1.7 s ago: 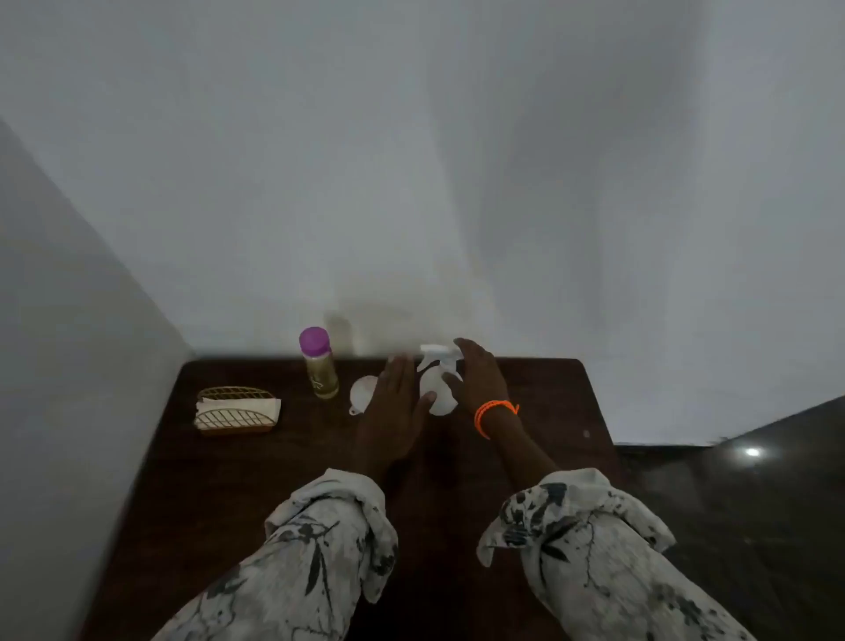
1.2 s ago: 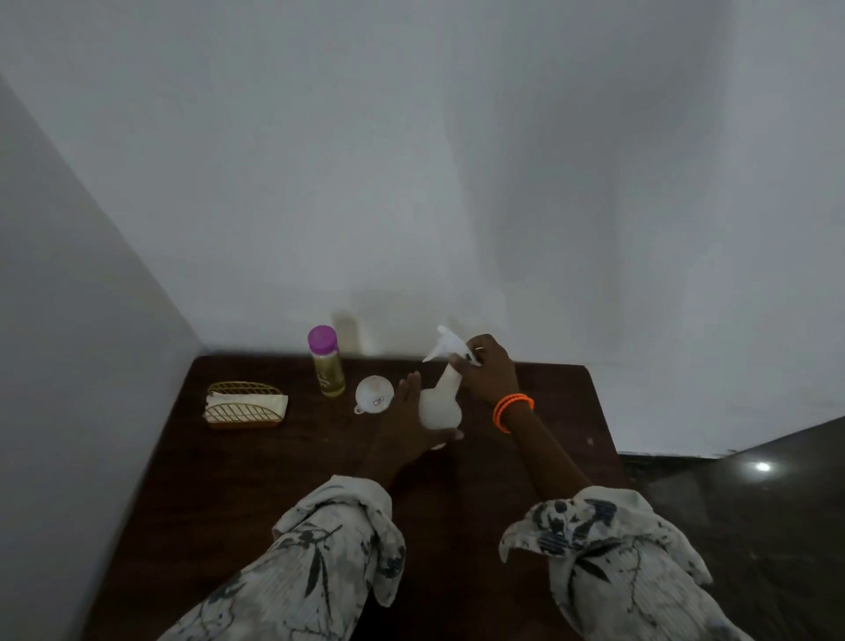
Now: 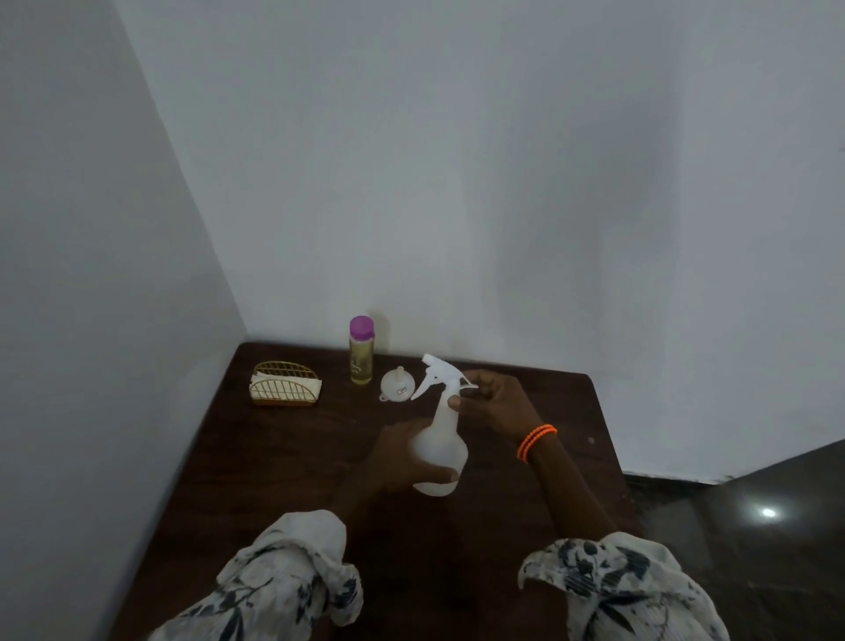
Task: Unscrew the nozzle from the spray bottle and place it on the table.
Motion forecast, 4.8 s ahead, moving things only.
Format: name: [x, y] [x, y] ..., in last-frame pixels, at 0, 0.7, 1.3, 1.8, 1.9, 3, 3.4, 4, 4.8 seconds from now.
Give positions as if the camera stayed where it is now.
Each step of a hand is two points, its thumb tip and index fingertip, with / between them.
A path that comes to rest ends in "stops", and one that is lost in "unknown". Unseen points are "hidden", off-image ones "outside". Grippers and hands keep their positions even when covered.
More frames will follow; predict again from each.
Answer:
white spray bottle body: [440, 453] [433, 448] [441, 447] [426, 434] [428, 434] [409, 430] [412, 433] [410, 436] [382, 455]
white spray nozzle with tube: [444, 375] [462, 392] [462, 376] [466, 354] [470, 347] [526, 351] [535, 355] [561, 340] [485, 404]
left hand: [456, 477]/[441, 428] [449, 478]/[435, 422] [455, 479]/[440, 415] [444, 468]/[427, 411] [444, 465]/[427, 408] [433, 452]/[400, 409] [436, 455]/[402, 413] [432, 464]/[403, 416] [397, 483]/[370, 439]
right hand: [451, 404]/[451, 383] [474, 354]/[455, 384] [444, 368]/[474, 396] [448, 382]/[454, 377] [455, 373]/[459, 367] [517, 369]/[515, 353] [521, 373]/[522, 356] [538, 357]/[538, 339] [481, 425]/[478, 415]

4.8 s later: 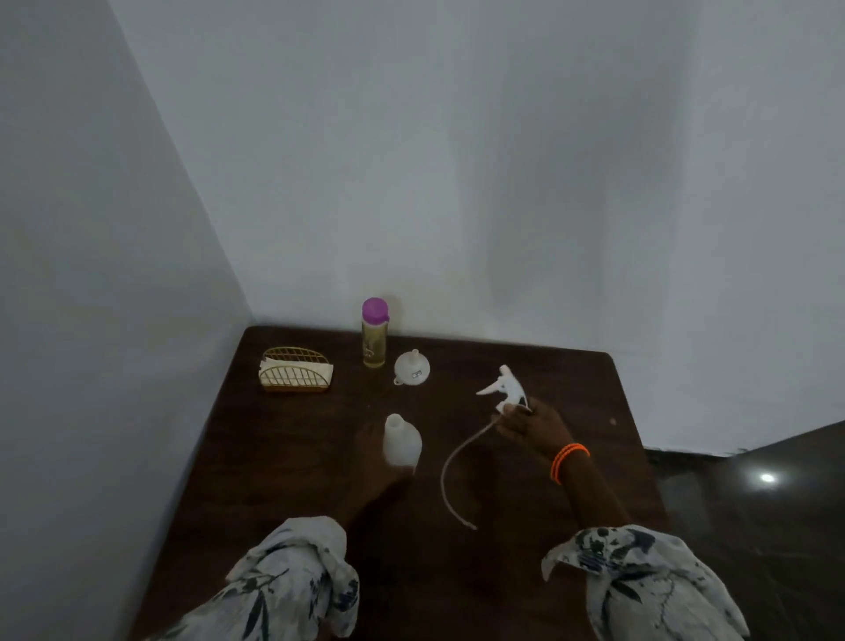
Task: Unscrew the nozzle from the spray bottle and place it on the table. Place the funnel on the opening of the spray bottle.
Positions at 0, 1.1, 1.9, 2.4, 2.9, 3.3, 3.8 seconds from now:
white spray bottle body: [401, 443] [412, 464] stops
white spray nozzle with tube: [508, 389] [463, 447] stops
white funnel: [412, 367] [412, 367] [412, 367] [413, 367] [438, 369] [424, 397] [416, 421]
left hand: [418, 472]/[387, 426] [427, 498]/[390, 424] [393, 396]/[390, 382] [401, 389]/[398, 368] [414, 366]/[417, 364] [403, 403]/[396, 385] [398, 434]/[391, 413]
right hand: [504, 410]/[500, 400] [466, 464]/[478, 446] [429, 379]/[428, 372] [432, 363]/[429, 362] [455, 359]/[453, 355] [446, 403]/[451, 394] [439, 429]/[444, 419]

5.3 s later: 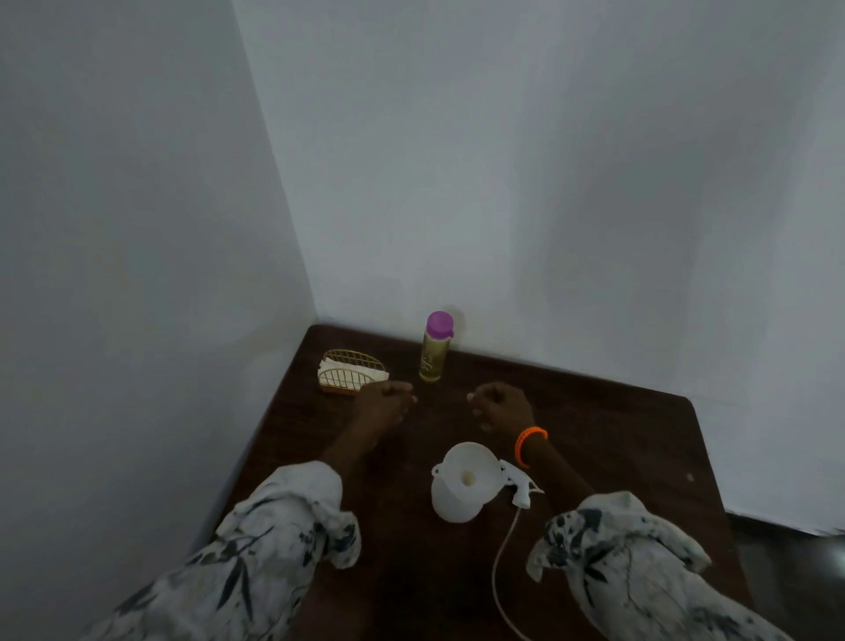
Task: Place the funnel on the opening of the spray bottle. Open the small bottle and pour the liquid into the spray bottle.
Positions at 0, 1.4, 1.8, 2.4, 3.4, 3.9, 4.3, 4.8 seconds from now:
small clear bottle: [434, 355] [520, 364] [523, 388] [538, 389] [536, 386] [529, 386] [522, 385] [521, 378]
purple bottle cap: [440, 324] [517, 287] [533, 292] [562, 307] [559, 303] [546, 301] [548, 307] [506, 280]
left hand: [413, 400]/[411, 388] [510, 288]/[527, 264] [553, 299]/[555, 279] [577, 324]/[568, 275] [575, 334]/[582, 284] [581, 327]/[571, 284] [556, 335]/[580, 287] [552, 266]/[522, 297]
right hand: [470, 399]/[475, 398] [516, 368]/[507, 338] [519, 381]/[509, 355] [531, 392]/[536, 356] [526, 390]/[536, 354] [519, 386]/[529, 355] [519, 386]/[525, 357] [507, 395]/[518, 359]

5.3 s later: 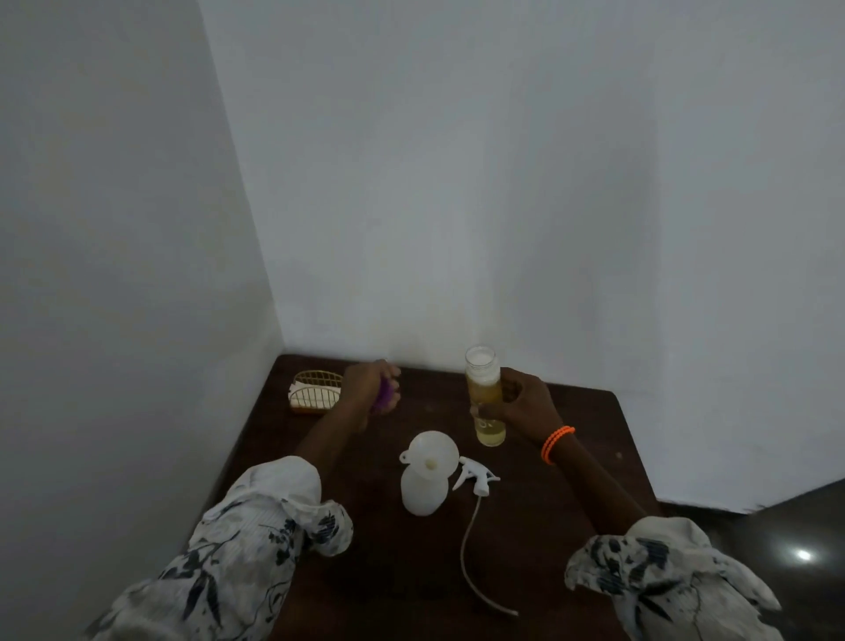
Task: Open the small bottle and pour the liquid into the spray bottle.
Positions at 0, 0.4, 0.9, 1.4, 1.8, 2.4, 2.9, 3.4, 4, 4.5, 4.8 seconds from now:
small clear bottle: [486, 395] [489, 435] [483, 451] [481, 456] [486, 458] [492, 458] [493, 457] [496, 454] [497, 450] stops
left hand: [388, 378]/[397, 378] [410, 431]/[398, 452] [413, 455]/[406, 468] [412, 454]/[404, 470] [413, 456]/[407, 470] [414, 455]/[409, 469] [412, 456]/[406, 471] stops
right hand: [474, 415]/[481, 384] [478, 456]/[485, 416] [481, 482]/[478, 443] [479, 479]/[477, 439] [487, 473]/[480, 431] [491, 473]/[485, 431] [490, 477]/[484, 430] [491, 475]/[485, 430] [498, 469]/[484, 426] [493, 464]/[483, 421] [497, 463]/[485, 419]

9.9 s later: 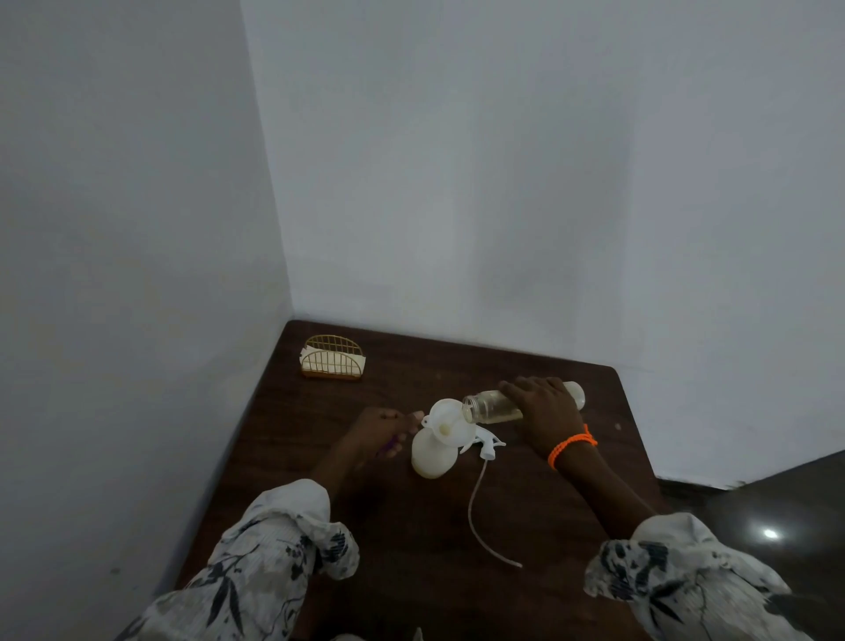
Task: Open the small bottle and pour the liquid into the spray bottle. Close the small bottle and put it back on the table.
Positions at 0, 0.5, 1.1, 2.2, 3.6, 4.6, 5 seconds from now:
small clear bottle: [523, 402] [526, 401] [527, 400] [503, 386] [489, 346] [477, 339] [476, 338]
purple bottle cap: [389, 445] [388, 447] [381, 436] [412, 360] [491, 280] stops
left hand: [420, 415]/[415, 433] [416, 408]/[413, 430] [389, 415]/[385, 415] [435, 364]/[414, 348] [487, 286]/[482, 269] [470, 259]/[477, 268] [471, 261]/[472, 268]
right hand: [523, 422]/[504, 389] [524, 430]/[508, 393] [527, 424]/[507, 391] [502, 405]/[493, 364] [472, 346]/[493, 312] [466, 334]/[484, 311] [464, 332]/[481, 309]

